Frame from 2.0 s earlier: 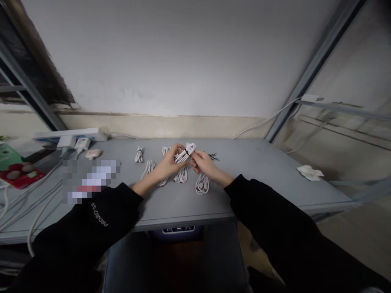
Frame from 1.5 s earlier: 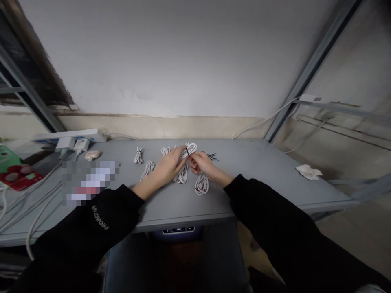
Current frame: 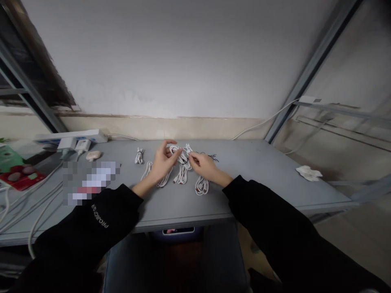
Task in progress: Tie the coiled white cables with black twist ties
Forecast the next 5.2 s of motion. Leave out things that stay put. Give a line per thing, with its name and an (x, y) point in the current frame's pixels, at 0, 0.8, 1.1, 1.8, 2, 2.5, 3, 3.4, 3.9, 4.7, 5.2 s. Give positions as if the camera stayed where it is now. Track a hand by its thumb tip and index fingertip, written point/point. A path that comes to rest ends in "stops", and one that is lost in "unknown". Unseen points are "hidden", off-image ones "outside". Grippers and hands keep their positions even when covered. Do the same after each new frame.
coiled white cable: (180, 154) (188, 157) (188, 152) (187, 154) (187, 155) (184, 150) (159, 141) (153, 145) (156, 151) stops
black twist tie: (184, 154) (188, 156) (188, 151) (186, 152) (186, 153) (184, 152) (157, 137) (153, 145) hidden hidden hidden
left hand: (183, 149)/(177, 144) (194, 166)/(194, 160) (189, 153)/(192, 165) (190, 154)/(186, 164) (189, 153)/(188, 162) (188, 154)/(191, 154) (161, 138)/(161, 146) (155, 146)/(154, 155) (159, 153)/(154, 152) (165, 153)/(161, 147) (171, 159)/(169, 160)
right hand: (188, 157)/(194, 164) (189, 146)/(192, 157) (191, 148)/(195, 158) (191, 152)/(189, 158) (189, 152)/(186, 156) (185, 152)/(185, 155) (188, 151)/(189, 155) stops

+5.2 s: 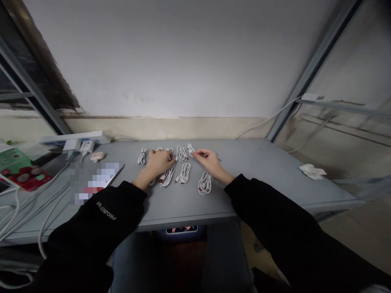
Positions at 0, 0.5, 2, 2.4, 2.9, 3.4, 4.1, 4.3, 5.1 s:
coiled white cable: (170, 153) (170, 153) (170, 152) (172, 151) (173, 151) (176, 149) (199, 149) (202, 148) (194, 156)
left hand: (173, 159)/(172, 160) (174, 159)/(171, 157) (174, 159)/(172, 160) (176, 159)/(173, 159) (175, 156)/(173, 156) (175, 151)/(174, 153) (196, 158)/(192, 162) (199, 162)/(193, 163) (197, 149)/(201, 157)
right hand: (191, 152)/(192, 156) (191, 153)/(192, 156) (191, 153)/(192, 157) (191, 153)/(191, 157) (191, 153)/(191, 156) (191, 153)/(191, 157) (201, 140)/(192, 149) (199, 142)/(194, 150) (187, 161)/(187, 162)

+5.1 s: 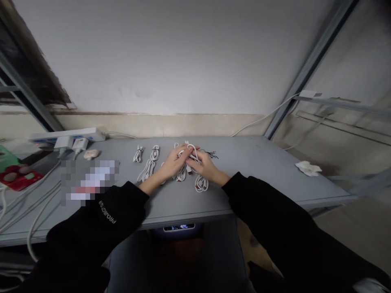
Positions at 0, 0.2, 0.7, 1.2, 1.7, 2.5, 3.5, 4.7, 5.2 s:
coiled white cable: (190, 153) (190, 153) (186, 148) (172, 147) (180, 150) (176, 144) (173, 142) (182, 148) (181, 145)
black twist tie: hidden hidden hidden hidden hidden hidden (202, 148) (176, 145) (176, 147)
left hand: (193, 146)/(198, 155) (189, 142)/(195, 151) (189, 147)/(192, 143) (182, 139)/(183, 152) unknown
right hand: (183, 159)/(184, 160) (181, 164)/(180, 156) (187, 155)/(187, 142) (179, 160)/(181, 141) (172, 150)/(174, 147) (204, 149)/(206, 148) (207, 152)/(207, 153) (178, 151)/(181, 153) (178, 152)/(180, 154)

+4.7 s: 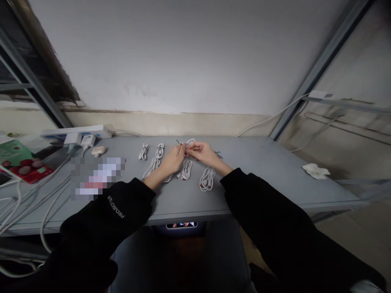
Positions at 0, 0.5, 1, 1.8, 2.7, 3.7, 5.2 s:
black twist tie: (181, 144) (182, 146) (184, 149) (183, 151) (187, 147) (188, 146) (191, 144)
left hand: (186, 143)/(186, 155) (183, 137)/(180, 153) (187, 140)/(187, 150) (187, 142)/(186, 152) (189, 142)/(188, 148) (188, 147)/(188, 146) (193, 143)/(191, 152)
right hand: (183, 150)/(186, 151) (183, 151)/(185, 152) (182, 152)/(183, 147) (181, 153)/(183, 148) (185, 146)/(188, 149) (189, 146)/(191, 151) (190, 140)/(194, 146)

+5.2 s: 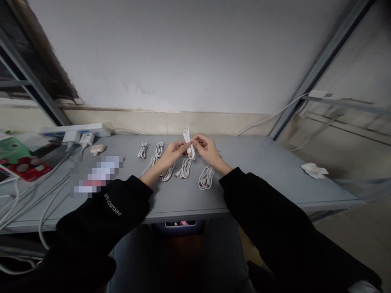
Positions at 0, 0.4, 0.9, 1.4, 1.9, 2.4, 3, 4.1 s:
coiled white cable: (189, 145) (189, 145) (170, 137) (171, 144) stops
black twist tie: (190, 142) (189, 142) (168, 136) hidden hidden hidden hidden hidden
left hand: (191, 142)/(189, 151) (191, 142)/(191, 150) (173, 137)/(172, 141) (174, 148)/(173, 145) (175, 153)/(176, 151) (173, 153)/(175, 151) (176, 145)/(176, 151) (184, 156)/(186, 159)
right hand: (188, 138)/(192, 144) (189, 140)/(191, 146) (188, 146)/(184, 144) (184, 153)/(179, 152) (186, 154)/(183, 154) (187, 154)/(184, 155) (188, 146)/(186, 148) (179, 151)/(178, 150)

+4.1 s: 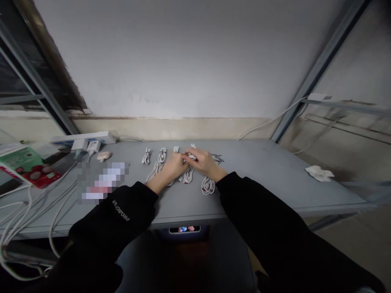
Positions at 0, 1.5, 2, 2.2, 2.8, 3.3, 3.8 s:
coiled white cable: (189, 157) (183, 144) (184, 145) (185, 145) (187, 147) (184, 148) (189, 153)
black twist tie: hidden (212, 156) (213, 152) (212, 152) (200, 146) (190, 153) (195, 153)
left hand: (187, 161)/(190, 164) (183, 146)/(185, 152) (185, 148)/(186, 153) (185, 148)/(186, 153) (189, 149)/(188, 156) (186, 145)/(188, 151) (193, 150)/(193, 157)
right hand: (182, 157)/(181, 155) (219, 161)/(219, 162) (214, 154)/(214, 154) (212, 153)/(213, 151) (202, 150)/(202, 146) (195, 156)/(196, 153) (196, 155)/(198, 152)

